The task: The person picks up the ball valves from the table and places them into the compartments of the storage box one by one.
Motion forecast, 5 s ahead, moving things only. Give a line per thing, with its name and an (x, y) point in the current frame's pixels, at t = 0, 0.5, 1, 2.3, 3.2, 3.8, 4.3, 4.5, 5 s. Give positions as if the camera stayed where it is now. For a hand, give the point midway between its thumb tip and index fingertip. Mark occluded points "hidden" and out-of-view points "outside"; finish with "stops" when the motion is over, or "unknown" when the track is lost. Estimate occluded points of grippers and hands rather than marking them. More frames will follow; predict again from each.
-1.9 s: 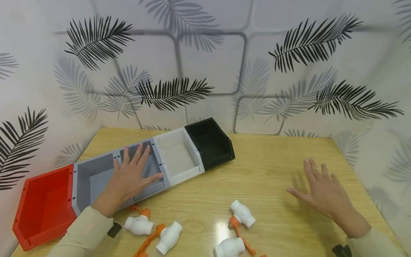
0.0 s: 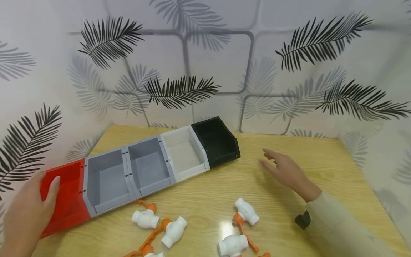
multicolored five-compartment storage box: (145, 169) (145, 169) (146, 170) (152, 167) (190, 158) (211, 157) (216, 156) (217, 155) (219, 148)
left hand: (65, 174) (89, 176) (102, 172) (106, 170) (146, 154) (166, 148) (172, 146) (173, 144) (177, 138)
right hand: (258, 153) (227, 148) (201, 144) (203, 141) (238, 143) (258, 147) (264, 148) (264, 147) (265, 142)

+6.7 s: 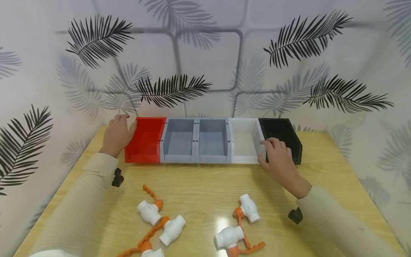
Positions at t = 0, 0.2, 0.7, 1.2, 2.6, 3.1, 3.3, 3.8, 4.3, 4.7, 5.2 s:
white ball valve with orange handle: (247, 211) (247, 211) (247, 211) (247, 211) (245, 207) (244, 206) (243, 206) (246, 204) (257, 186) (271, 169) (282, 160)
left hand: (140, 121) (130, 127) (138, 131) stops
right hand: (257, 148) (259, 164) (258, 217) (247, 238) (248, 220) (249, 218) (250, 217) (252, 214) (262, 199) (273, 183) (283, 173)

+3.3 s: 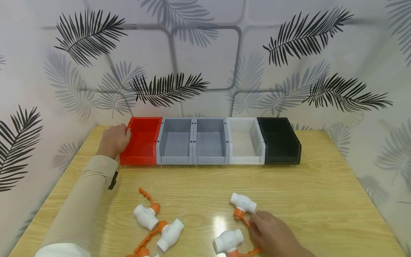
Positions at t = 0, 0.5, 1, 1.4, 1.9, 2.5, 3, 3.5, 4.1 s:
white ball valve with orange handle: (242, 207) (245, 205) (256, 187) (270, 170) (281, 160) (284, 149) (281, 141) (276, 136) (271, 135)
right hand: (249, 219) (252, 216) (261, 200) (273, 185) (283, 174) (283, 162) (279, 152) (273, 146) (268, 144)

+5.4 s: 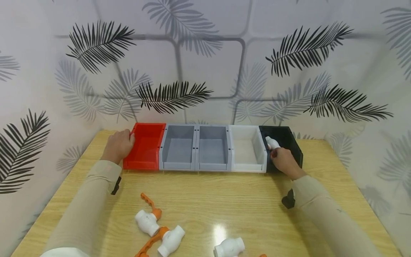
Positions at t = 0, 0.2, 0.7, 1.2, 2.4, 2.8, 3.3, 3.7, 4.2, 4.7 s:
right hand: (268, 154) (269, 155) (269, 153) (271, 178) (249, 255) (248, 256) (247, 256) (247, 256) (246, 256) (244, 253)

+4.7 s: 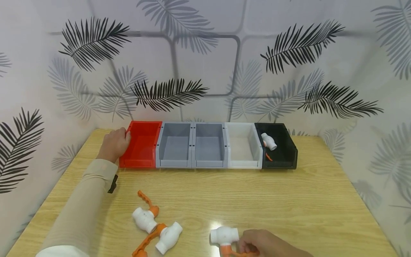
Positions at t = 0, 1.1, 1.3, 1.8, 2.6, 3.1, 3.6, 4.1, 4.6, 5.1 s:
white ball valve with orange handle: (225, 241) (248, 181) (249, 173) (250, 156) (242, 140) (238, 138) (237, 141) stops
right hand: (240, 247) (255, 195) (256, 187) (253, 171) (243, 153) (238, 149) (236, 151) (235, 150) (235, 152) (233, 153)

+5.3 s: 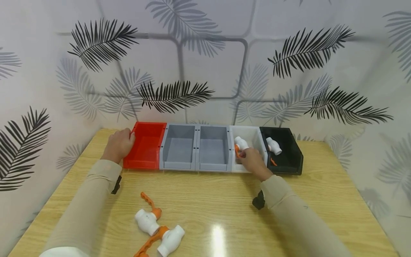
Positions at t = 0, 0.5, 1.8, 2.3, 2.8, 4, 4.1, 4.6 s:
white ball valve with orange handle: (149, 218) (149, 218) (148, 218) (151, 217) (158, 210) (187, 196) (189, 196) (200, 194)
right hand: (237, 156) (228, 158) (160, 197) (163, 197) (177, 197) (202, 199) (204, 199) (213, 200)

